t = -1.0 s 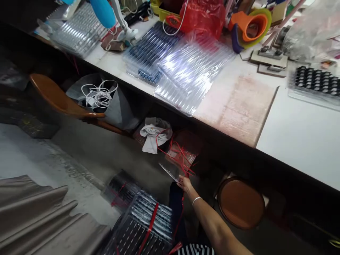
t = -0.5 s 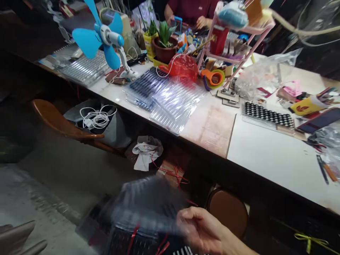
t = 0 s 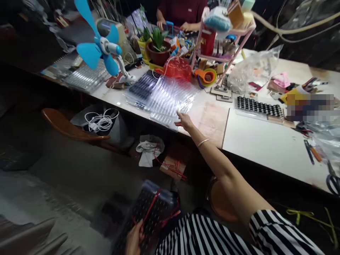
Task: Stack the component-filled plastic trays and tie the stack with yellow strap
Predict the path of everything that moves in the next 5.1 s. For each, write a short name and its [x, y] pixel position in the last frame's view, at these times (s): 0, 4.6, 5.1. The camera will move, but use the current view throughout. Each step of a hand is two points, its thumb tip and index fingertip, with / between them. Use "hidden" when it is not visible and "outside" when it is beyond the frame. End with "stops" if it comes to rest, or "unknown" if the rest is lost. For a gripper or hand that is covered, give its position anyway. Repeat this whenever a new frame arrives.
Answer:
stack of plastic trays with black components: [149, 216] [203, 182] [189, 167]
red strap: [152, 205] [200, 174] [184, 165]
clear ribbed plastic lid: [167, 108] [173, 112] [173, 112]
left hand: [142, 218]/[143, 222] [198, 168]/[194, 175] [189, 165]/[187, 166]

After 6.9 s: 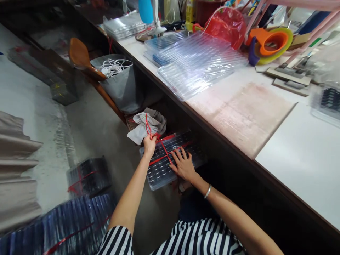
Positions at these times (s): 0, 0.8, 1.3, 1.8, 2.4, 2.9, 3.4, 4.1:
red strap: [159, 142] [155, 140] [160, 147] [165, 150] [164, 151] [173, 163] [168, 165] [162, 167]
left hand: [157, 134]/[157, 134] [147, 121]/[151, 130] [127, 97]/[114, 84] [172, 167]/[174, 162] [165, 169]/[164, 161] [175, 172]/[168, 175] unknown
right hand: [170, 165]/[172, 152] [170, 165]/[171, 154] [171, 164]/[171, 152] [187, 178]/[181, 171] [202, 161]/[201, 151] [183, 163]/[180, 157] [190, 156]/[190, 147] [194, 164]/[195, 155]

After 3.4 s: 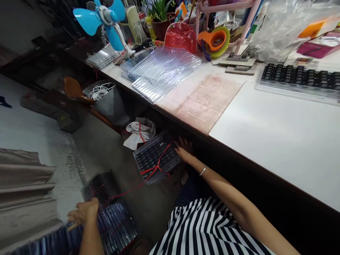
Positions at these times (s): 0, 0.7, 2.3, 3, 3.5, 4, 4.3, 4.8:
stack of plastic trays with black components: [158, 156] [157, 156] [159, 160] [163, 165] [161, 159] [254, 134] [214, 145] [167, 138]
plastic tray of black components: hidden hidden hidden hidden hidden [258, 159] [259, 139] [259, 139]
clear ribbed plastic lid: hidden hidden hidden hidden hidden hidden [215, 143] [167, 134]
right hand: [175, 149]/[175, 141] [179, 154]/[180, 147] unknown

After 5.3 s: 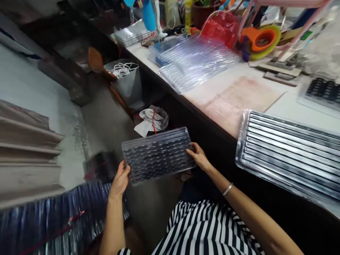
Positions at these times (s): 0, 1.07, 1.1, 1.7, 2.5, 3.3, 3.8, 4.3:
stack of plastic trays with black components: [158, 156] [169, 147] [170, 147] [171, 146] [177, 147] stops
clear ribbed plastic lid: [158, 154] [170, 147] [170, 147] [171, 146] [150, 139] [155, 140] stops
left hand: [130, 165]/[129, 160] [150, 153]/[148, 152] [150, 153]/[149, 152] [149, 154]/[148, 152] [146, 157]/[148, 157] stops
right hand: [187, 149]/[189, 145] [190, 137]/[192, 133] [190, 137]/[192, 134] [189, 133]/[189, 130] [174, 136]/[175, 136] [173, 136]/[175, 136] [174, 138]/[176, 139] [189, 126]/[186, 127]

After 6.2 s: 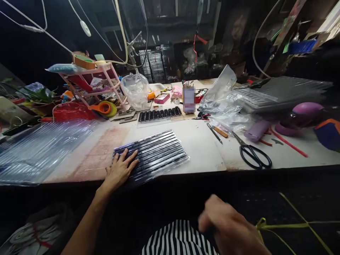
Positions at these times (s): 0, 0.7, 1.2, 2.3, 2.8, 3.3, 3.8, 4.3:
plastic tray of black components: [151, 154] [153, 156] [158, 163] [162, 154] [166, 151] stops
clear ribbed plastic tray cover: [151, 152] [153, 154] [156, 161] [159, 143] [122, 145] [79, 147] stops
left hand: [138, 160]/[135, 151] [140, 168]/[139, 153] [155, 221]/[164, 188] [129, 149]/[130, 143] unknown
right hand: [206, 212]/[202, 198] [169, 159]/[175, 154] [160, 143]/[159, 137] [194, 148]/[193, 142] [207, 157]/[203, 151] [179, 165]/[181, 153] [145, 176]/[148, 160] [155, 174]/[158, 157]

